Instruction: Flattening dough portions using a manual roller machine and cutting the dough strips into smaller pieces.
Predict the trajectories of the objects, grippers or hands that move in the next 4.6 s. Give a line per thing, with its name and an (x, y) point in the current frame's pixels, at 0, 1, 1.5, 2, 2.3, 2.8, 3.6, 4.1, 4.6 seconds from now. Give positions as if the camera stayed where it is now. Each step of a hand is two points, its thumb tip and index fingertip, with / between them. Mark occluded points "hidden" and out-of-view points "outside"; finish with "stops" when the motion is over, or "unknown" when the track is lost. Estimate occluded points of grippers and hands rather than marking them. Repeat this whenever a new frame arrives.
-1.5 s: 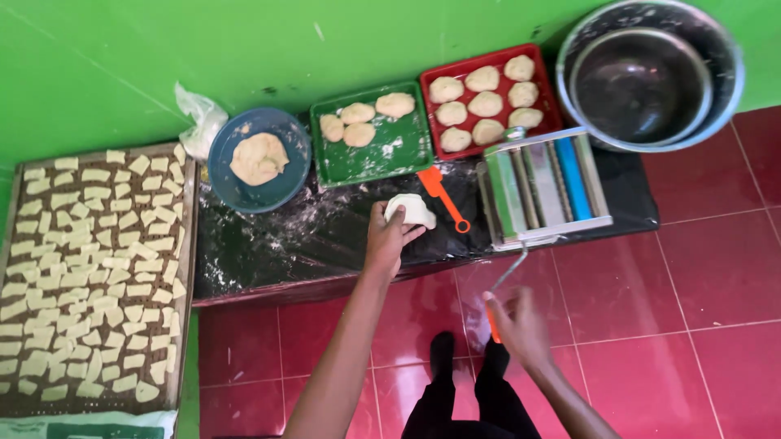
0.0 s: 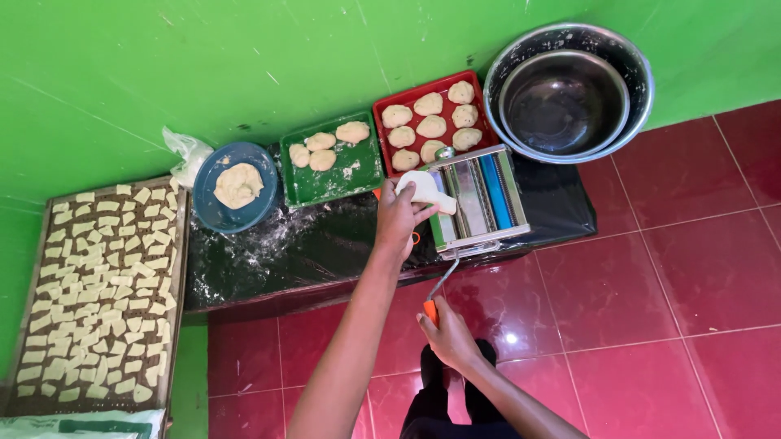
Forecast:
roller crank with orange grip: (431, 312) (482, 288) (423, 302) (441, 298) (501, 285) (493, 283) (414, 303) (479, 293) (505, 283)
left hand: (411, 183)/(412, 181) (409, 180)/(412, 179) (411, 183)/(412, 179) (405, 184)/(406, 181) (407, 186)/(407, 183) (406, 193)/(402, 193) (403, 190)/(401, 189) (417, 190)/(417, 187) (416, 199)/(415, 192)
right hand: (418, 313)/(433, 316) (477, 288)/(485, 286) (415, 300)/(425, 303) (429, 295)/(439, 304) (493, 287)/(497, 288) (487, 283)/(497, 280) (404, 306)/(416, 312) (468, 296)/(478, 295) (498, 285)/(509, 281)

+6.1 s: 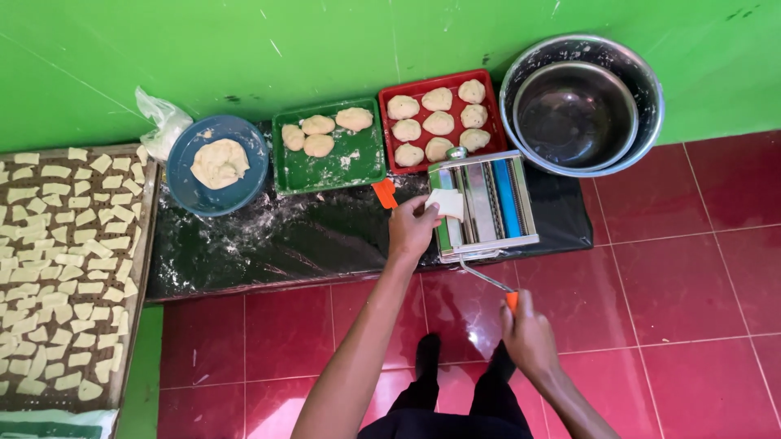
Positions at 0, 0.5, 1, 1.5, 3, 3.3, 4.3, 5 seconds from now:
roller crank with orange grip: (512, 302) (476, 297) (419, 309) (473, 309) (457, 307) (498, 303) (419, 306) (500, 303)
left hand: (436, 203)/(435, 197) (435, 204)/(435, 198) (436, 205)/(435, 200) (437, 204)/(436, 200) (445, 203)/(441, 203) (448, 203)/(443, 204) (442, 221)/(428, 200) (415, 187)/(436, 194)
right hand: (504, 308)/(513, 298) (472, 299)/(482, 295) (414, 315)/(427, 306) (464, 309)/(475, 311) (446, 308)/(459, 312) (490, 303)/(501, 305) (415, 312)/(427, 304) (492, 304)/(497, 299)

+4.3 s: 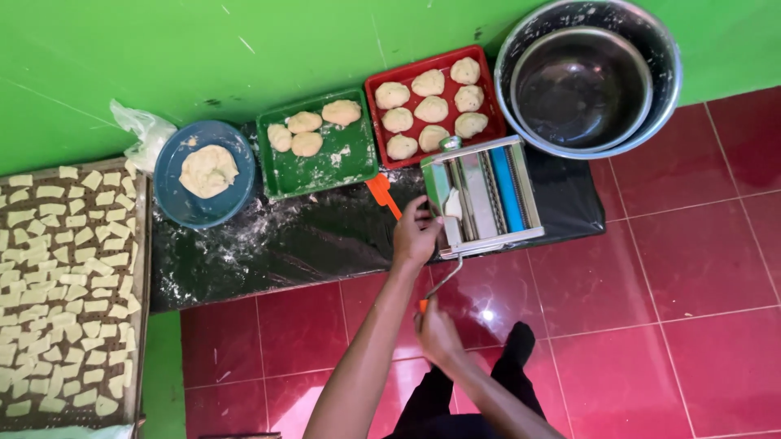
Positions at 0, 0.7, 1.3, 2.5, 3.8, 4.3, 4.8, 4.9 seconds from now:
flattened dough strip: (453, 205) (459, 206) (455, 209) (456, 211) (418, 218) (409, 212) (336, 222) (333, 221)
roller crank with orange grip: (423, 307) (504, 308) (490, 293) (468, 309) (476, 300) (475, 300) (473, 296) (467, 295)
left hand: (441, 220)/(425, 198) (410, 187)/(434, 191) (404, 187)/(442, 194) (401, 182)/(445, 184) (402, 206)/(409, 205) (400, 209)/(401, 197) (329, 216)/(331, 204) (324, 215)/(325, 203)
right hand: (419, 314)/(431, 305) (497, 310)/(502, 303) (485, 292)/(492, 286) (462, 318)/(468, 312) (469, 304)/(480, 295) (468, 301)/(479, 294) (462, 300)/(479, 292) (456, 302)/(482, 290)

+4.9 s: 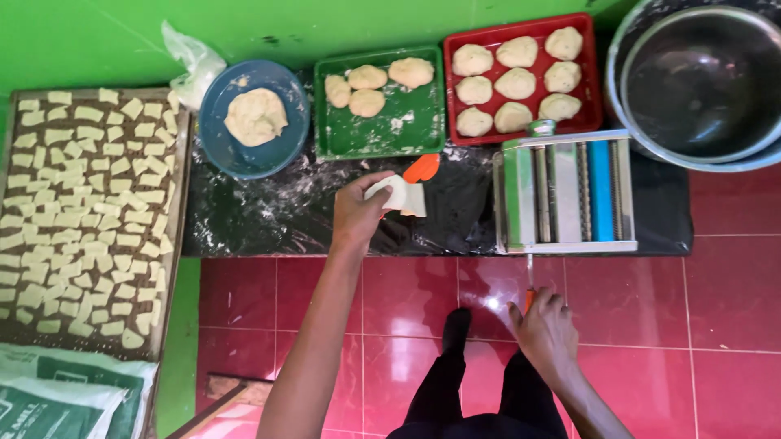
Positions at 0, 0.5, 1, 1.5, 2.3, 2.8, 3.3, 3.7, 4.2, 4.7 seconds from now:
flattened dough strip: (399, 195) (414, 196) (381, 208) (378, 208) (383, 208) (381, 210) (382, 211) (382, 210) (390, 214) (383, 215)
roller crank with orange grip: (531, 301) (518, 291) stops
left hand: (390, 188)/(393, 173) (392, 188)/(399, 173) (347, 204)/(353, 191) (346, 199)/(353, 186) (316, 212)/(323, 201) (329, 213)/(335, 206) (324, 210)/(332, 204) (325, 214)/(332, 208) (328, 218)/(332, 210) (331, 220)/(333, 211)
right hand: (510, 302)/(542, 295) (429, 225)/(424, 207) (437, 201)/(429, 195) (424, 213)/(423, 211) (465, 203)/(467, 197) (431, 213)/(438, 203) (446, 208)/(451, 200) (440, 210)/(441, 203) (468, 205)/(467, 204) (443, 213)/(448, 205)

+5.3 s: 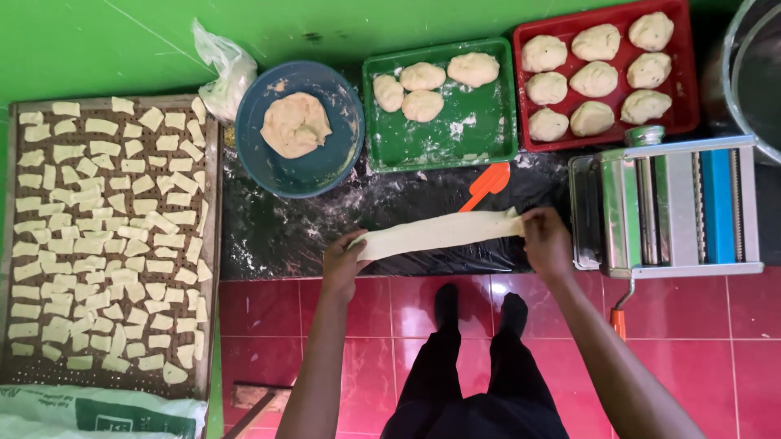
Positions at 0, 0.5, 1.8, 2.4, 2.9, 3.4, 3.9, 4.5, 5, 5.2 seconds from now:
flattened dough strip: (437, 232) (439, 231) (428, 228) (439, 228) (447, 228) (459, 230) stops
orange plastic scraper: (483, 188) (483, 188) (480, 185) (510, 195) (468, 265) (447, 272) (407, 259) (385, 242) (390, 257) (396, 268)
left hand: (364, 241)/(366, 231) (371, 244)/(372, 232) (370, 244)/(374, 232) (373, 237)/(376, 222) (360, 242)/(357, 234) (388, 261)/(381, 241) (398, 252)/(395, 242) (404, 251)/(402, 232) stops
right hand: (526, 220)/(526, 218) (515, 228)/(510, 217) (494, 175)/(499, 173) (550, 182)/(547, 179) (482, 231)/(477, 234) (458, 253)/(463, 245) (441, 252)/(450, 244) (427, 244)/(436, 236) (429, 263)/(438, 257) (433, 273)/(443, 266)

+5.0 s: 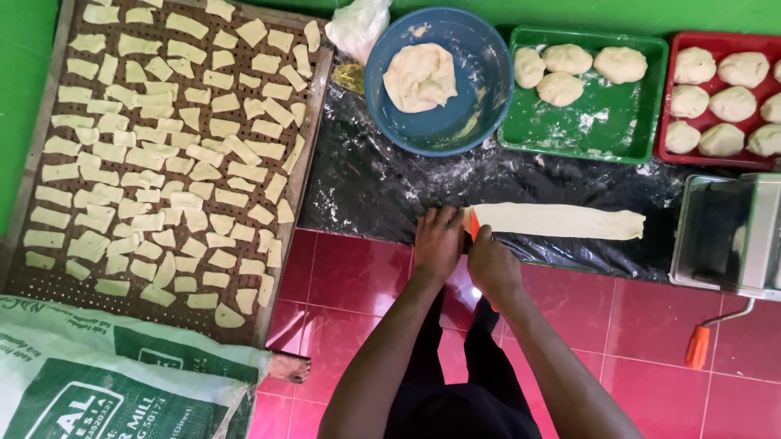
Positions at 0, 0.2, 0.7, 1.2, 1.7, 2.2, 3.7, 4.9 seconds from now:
orange plastic scraper: (473, 230) (477, 242) (489, 210) (486, 213) (492, 247) (495, 209) (516, 218) (512, 243)
left hand: (461, 229)/(461, 209) (459, 227)/(461, 208) (473, 226)/(477, 201) (470, 225)/(473, 201) (472, 226)/(472, 204) (474, 226)/(479, 204) (489, 236)/(485, 204) (496, 233)/(495, 204)
right hand: (478, 245)/(487, 241) (481, 255)/(491, 250) (491, 221)/(502, 215) (488, 227)/(499, 218) (498, 258)/(505, 254) (499, 222)/(508, 214) (518, 236)/(530, 228) (516, 258)/(524, 251)

